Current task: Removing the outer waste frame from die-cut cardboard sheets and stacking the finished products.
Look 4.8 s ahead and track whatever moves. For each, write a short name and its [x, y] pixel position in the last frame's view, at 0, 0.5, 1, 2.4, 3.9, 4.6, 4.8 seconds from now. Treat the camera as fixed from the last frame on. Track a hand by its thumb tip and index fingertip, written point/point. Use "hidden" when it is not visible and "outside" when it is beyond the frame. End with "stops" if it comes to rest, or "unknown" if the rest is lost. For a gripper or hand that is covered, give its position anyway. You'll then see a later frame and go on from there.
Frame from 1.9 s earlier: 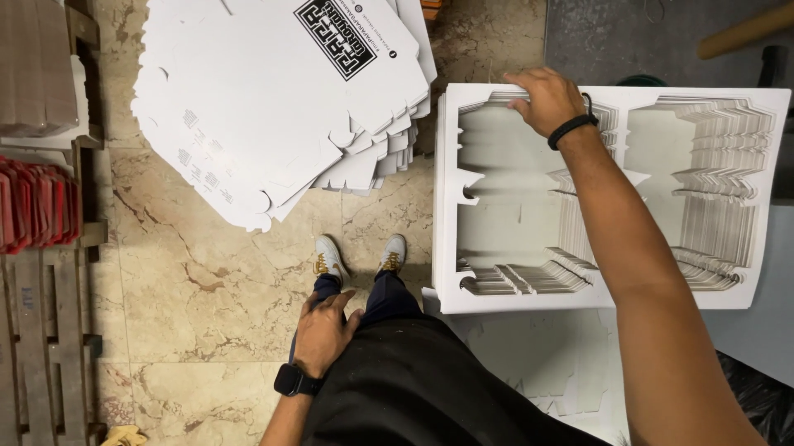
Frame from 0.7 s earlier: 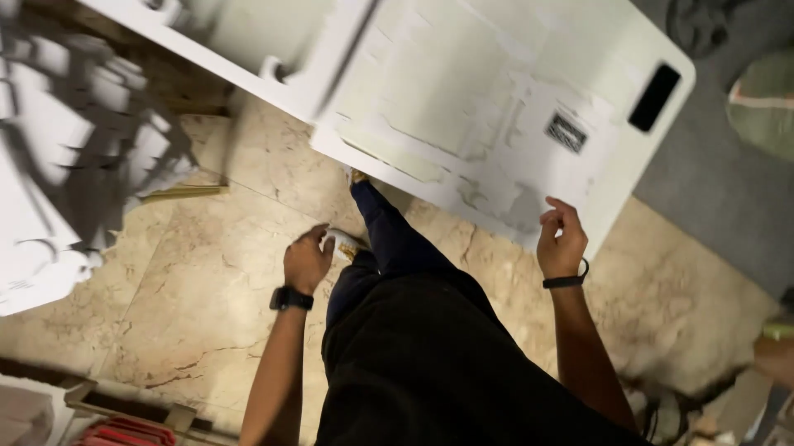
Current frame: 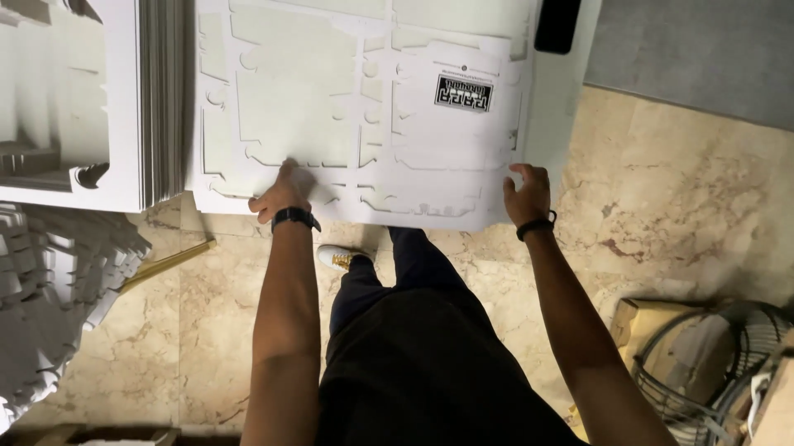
white cardboard waste frames: [370, 109] [408, 22] outside [337, 66] [276, 46] outside [266, 8]
left hand: [289, 157]/[257, 204] [286, 161]/[249, 184] [216, 123]/[146, 133] [232, 210]/[203, 213] [258, 218]/[228, 218] [225, 122]/[221, 96] [231, 128]/[222, 99]
right hand: [507, 180]/[512, 169] [507, 137]/[528, 114] [543, 127]/[557, 103] [487, 182]/[497, 161] [484, 141]/[488, 113] [485, 142]/[489, 116] [487, 141]/[492, 118]

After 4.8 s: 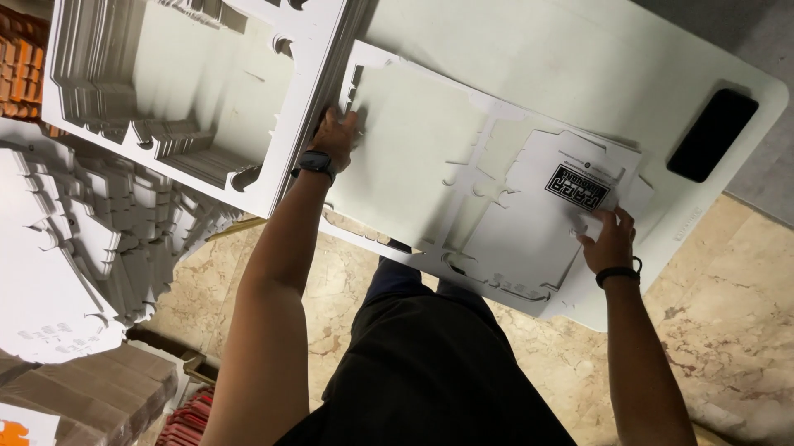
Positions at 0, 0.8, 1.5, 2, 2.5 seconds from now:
white cardboard waste frames: [468, 178] [473, 181] [473, 192] [475, 193] [449, 221]
left hand: [350, 152]/[352, 127] [346, 165]/[348, 135] [330, 196]/[340, 157] [329, 186]/[339, 157] [268, 274]/[278, 242]
right hand: [581, 236]/[595, 216] [578, 246]/[597, 218] [593, 250]/[608, 218] [608, 212]/[621, 179] [610, 242]/[625, 201]

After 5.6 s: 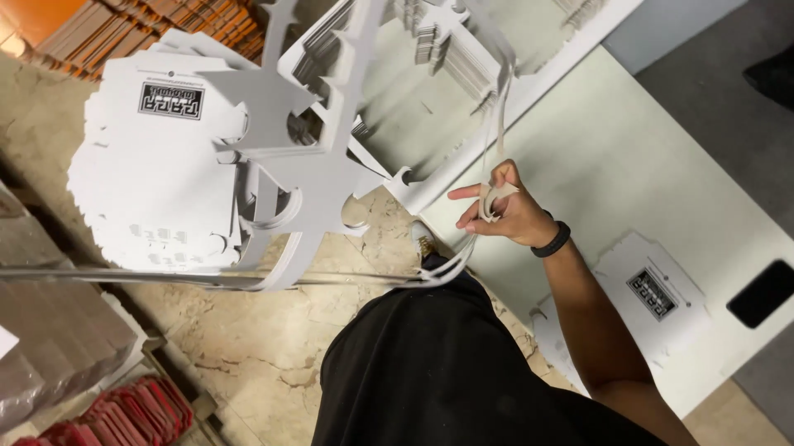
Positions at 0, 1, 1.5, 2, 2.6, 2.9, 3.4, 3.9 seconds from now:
white cardboard waste frames: [304, 161] [287, 229] [312, 228] [388, 43] outside outside [443, 19] [438, 33]
right hand: [471, 226]/[498, 188] [424, 200]/[439, 141] [517, 193]/[521, 119] outside outside outside outside outside

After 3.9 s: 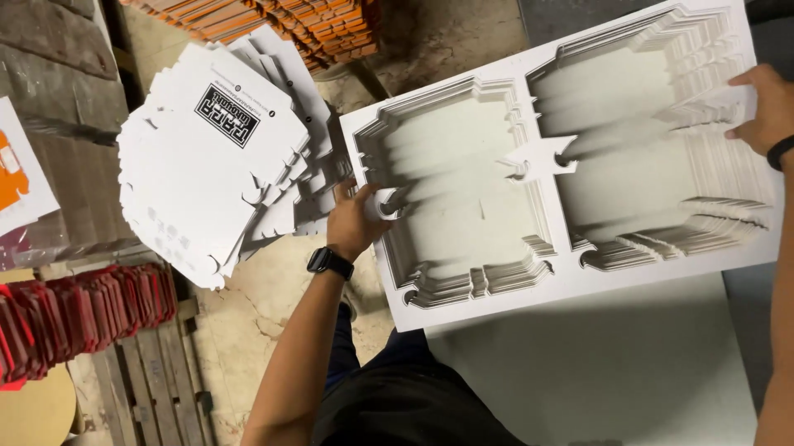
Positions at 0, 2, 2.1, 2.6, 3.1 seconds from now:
white cardboard waste frames: [540, 159] [455, 269] stops
left hand: [392, 227]/[379, 188] outside/[237, 429] [266, 422]/[277, 417] [335, 436]/[329, 420] [342, 403]/[335, 397]
right hand: [719, 136]/[731, 81] outside outside outside unknown

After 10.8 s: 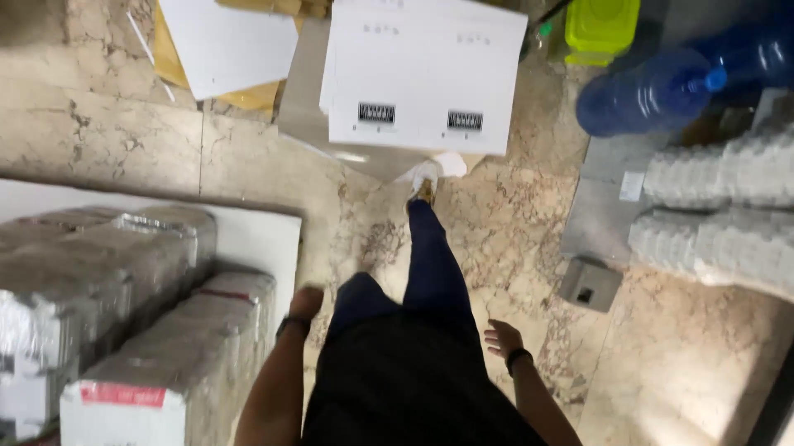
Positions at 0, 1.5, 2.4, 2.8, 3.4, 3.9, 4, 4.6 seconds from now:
large printed die-cut cardboard sheets: [424, 74] [432, 49] [430, 56] [430, 58] [430, 56] [432, 55] [433, 60] [435, 95]
left hand: [325, 296]/[325, 294] [327, 81]/[320, 82] [330, 84]/[323, 84] [330, 83]/[320, 89] [332, 66]/[321, 81] [348, 56]/[342, 75] [353, 76]/[350, 87] [346, 125]/[337, 140]
right hand: [494, 317]/[491, 320] [491, 115]/[507, 119] [498, 115]/[508, 121] [496, 113]/[506, 120] [496, 110]/[506, 117] [502, 116]/[510, 122] [509, 117]/[514, 121] [542, 107]/[539, 108]

